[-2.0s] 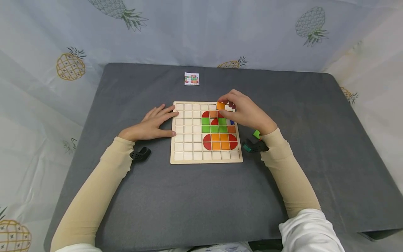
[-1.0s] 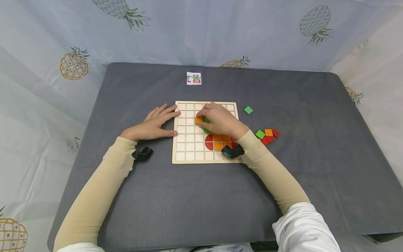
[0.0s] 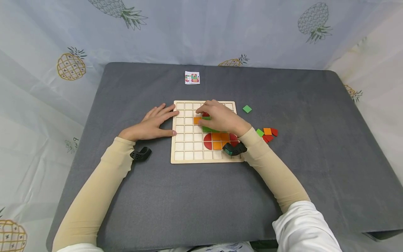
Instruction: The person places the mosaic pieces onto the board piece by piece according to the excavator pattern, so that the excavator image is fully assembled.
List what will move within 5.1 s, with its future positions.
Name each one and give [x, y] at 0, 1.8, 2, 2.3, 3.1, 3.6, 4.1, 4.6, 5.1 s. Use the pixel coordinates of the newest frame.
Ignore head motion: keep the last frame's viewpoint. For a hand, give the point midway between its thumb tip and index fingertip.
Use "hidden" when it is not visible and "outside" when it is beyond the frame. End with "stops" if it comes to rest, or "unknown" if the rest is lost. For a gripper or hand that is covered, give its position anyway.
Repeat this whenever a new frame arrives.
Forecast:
mint green square tile: [247, 109] [243, 102] [242, 101] [239, 97] [216, 98] [194, 103] [188, 116] [187, 121] [187, 121]
right hand: [197, 119] [245, 102] [245, 100] [242, 98] [218, 98] [193, 100] [186, 114] stops

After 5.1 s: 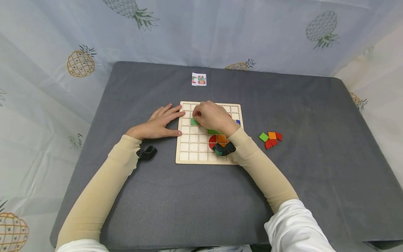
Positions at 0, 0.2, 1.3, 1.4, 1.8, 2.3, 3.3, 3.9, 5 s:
red quarter-circle tile: [279, 137] [279, 137] [279, 137] [279, 137] [279, 137] [282, 133] [277, 125] [234, 92] [191, 110]
right hand: [193, 118] [193, 113] [258, 119] [263, 120] [278, 131] [277, 135] [279, 126] [238, 93] [191, 107]

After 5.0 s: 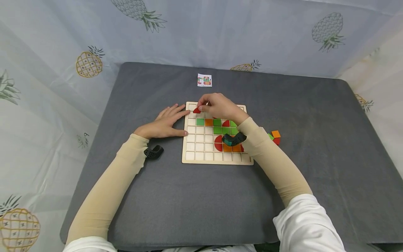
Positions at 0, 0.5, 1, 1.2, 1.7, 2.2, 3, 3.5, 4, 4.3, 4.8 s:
red quarter-circle tile: [197, 111] [191, 120] stops
right hand: [198, 108] [191, 117] [191, 119] [191, 120] [192, 120] [207, 115] [256, 115] [272, 121] [278, 127] [278, 131] [276, 134]

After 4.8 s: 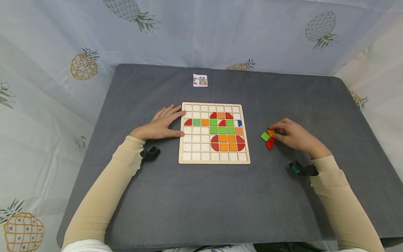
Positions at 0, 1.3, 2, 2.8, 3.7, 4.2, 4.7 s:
lime green square tile: [265, 136] [265, 136] [266, 136] [243, 113] [194, 112] [188, 118] [188, 127]
right hand: [272, 132] [271, 128] [267, 137] [247, 114] [195, 110] [188, 117] [186, 124]

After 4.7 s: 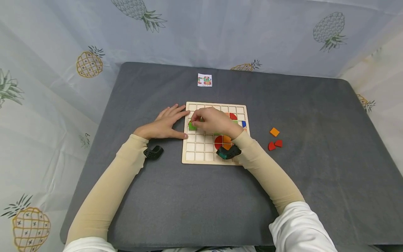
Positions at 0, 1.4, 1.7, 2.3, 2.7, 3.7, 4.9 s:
orange square tile: [275, 132] [275, 132] [275, 132] [275, 132] [275, 132] [274, 132] [234, 107]
right hand: [191, 124] [198, 115] [214, 114] [253, 111] [268, 117] [275, 133] [233, 111]

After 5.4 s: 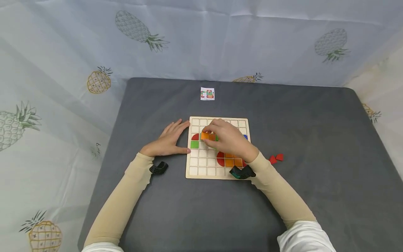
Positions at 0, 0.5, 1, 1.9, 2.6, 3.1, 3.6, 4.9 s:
orange square tile: [205, 136] [195, 149] [193, 151] stops
red quarter-circle tile: [273, 160] [273, 160] [273, 160] [273, 160] hidden hidden [273, 159] [258, 147]
red quarter-circle tile: [280, 157] [280, 157] [280, 157] [280, 157] [280, 157] [280, 157] [280, 157] [264, 146]
right hand: [203, 138] [194, 150] [192, 152] [197, 150] [238, 142] [268, 152] [274, 159] [263, 148]

